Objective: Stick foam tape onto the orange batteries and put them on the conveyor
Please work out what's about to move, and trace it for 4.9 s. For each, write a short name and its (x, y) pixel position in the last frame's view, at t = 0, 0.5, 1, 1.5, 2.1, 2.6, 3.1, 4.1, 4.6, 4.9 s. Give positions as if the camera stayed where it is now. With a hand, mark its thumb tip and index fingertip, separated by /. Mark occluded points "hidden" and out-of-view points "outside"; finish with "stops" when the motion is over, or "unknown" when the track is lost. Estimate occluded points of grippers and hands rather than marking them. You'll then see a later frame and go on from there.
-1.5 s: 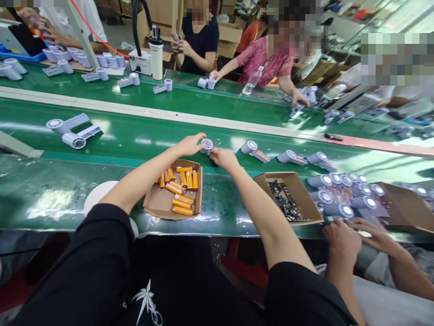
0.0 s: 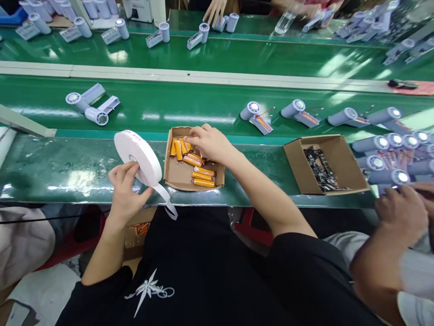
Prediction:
white foam tape roll: hidden (150, 163) (159, 163) (167, 162) (115, 169) stops
lavender fan housing: (102, 112) (102, 112) (102, 112) (102, 112) (102, 112) (141, 98) (181, 97) (198, 104) (199, 101) (211, 104)
orange battery: (187, 145) (196, 155) (204, 156) (215, 157) (272, 135) (294, 164) (358, 141) (207, 96) (206, 103) (221, 110)

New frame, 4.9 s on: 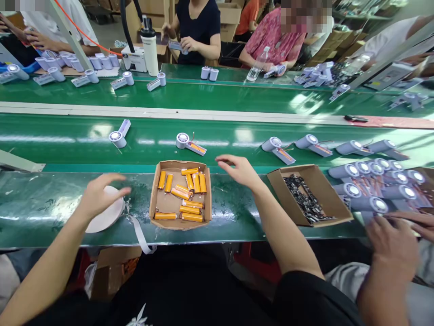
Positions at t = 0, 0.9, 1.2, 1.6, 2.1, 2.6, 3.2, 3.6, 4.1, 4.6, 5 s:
white foam tape roll: (105, 210) (124, 188) (125, 194) (126, 203) (143, 200) (154, 201) (112, 217) stops
lavender fan housing: (120, 135) (120, 135) (120, 135) (120, 135) (120, 135) (120, 135) (120, 135) (160, 131) (176, 149) (178, 150) (180, 157)
orange battery: (165, 216) (165, 216) (162, 215) (171, 198) (176, 206) (198, 203) (252, 197) (248, 201) (200, 150) (181, 151) (188, 165)
left hand: (131, 187)/(130, 178) (126, 216)/(122, 193) unknown
right hand: (218, 162)/(213, 159) (150, 268)/(156, 267) (162, 223)/(165, 218) (169, 205)/(167, 196) (169, 216)/(170, 205) (196, 194)/(195, 184) (245, 196)/(258, 191) (239, 197)/(248, 192) (196, 153)/(201, 143) (186, 153)/(183, 148) (203, 162)/(199, 155)

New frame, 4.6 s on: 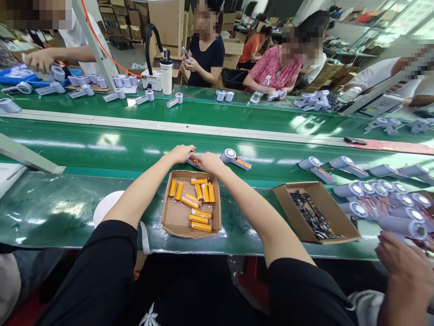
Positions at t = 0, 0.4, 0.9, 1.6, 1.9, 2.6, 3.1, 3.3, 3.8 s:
white foam tape roll: (107, 208) (107, 208) (131, 205) (150, 204) (153, 203) (157, 211) (159, 211) (160, 207) (130, 212)
lavender fan housing: (192, 160) (201, 167) stops
orange battery: (196, 161) (211, 173) stops
orange battery: hidden hidden (190, 204) (190, 204) (190, 204) (206, 200) (195, 215) (204, 218) (273, 193)
left hand: (192, 154)/(192, 154) (179, 167)/(181, 158) (132, 232)/(131, 213) (151, 224)/(149, 207) (149, 225)/(153, 208) (155, 231)/(158, 214) (160, 231)/(163, 214) (156, 227)/(168, 214) (146, 236)/(140, 218)
right hand: (195, 164)/(193, 159) (213, 173)/(209, 167) (208, 246)/(198, 233) (188, 196)/(188, 195) (187, 202)/(183, 197) (198, 200)/(199, 193) (191, 231)/(188, 215) (190, 223)/(185, 201) (261, 198)/(263, 184)

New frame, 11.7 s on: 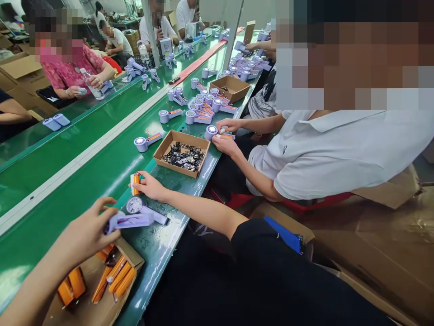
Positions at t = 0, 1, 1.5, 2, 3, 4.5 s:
lavender fan housing: (128, 221) (103, 198) (114, 195) (103, 192) (145, 153) (145, 153)
orange battery: (136, 184) (127, 189) (115, 192) hidden (154, 149) (154, 149)
orange battery: (102, 283) (102, 283) (102, 283) (102, 283) (99, 301) hidden
left hand: (119, 227)/(120, 216) (101, 196)/(98, 200) (106, 191)/(109, 190) (94, 209)/(93, 199) unknown
right hand: (126, 186)/(134, 177) (121, 196)/(120, 183) (116, 197)/(110, 191) (115, 194)/(117, 190) (106, 312)/(103, 302) unknown

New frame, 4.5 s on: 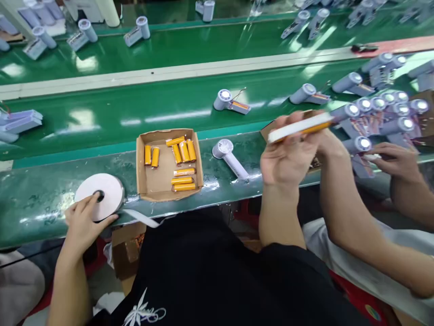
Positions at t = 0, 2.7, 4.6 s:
lavender fan housing: (229, 157) hidden (208, 98)
orange battery: hidden (262, 162) (222, 95)

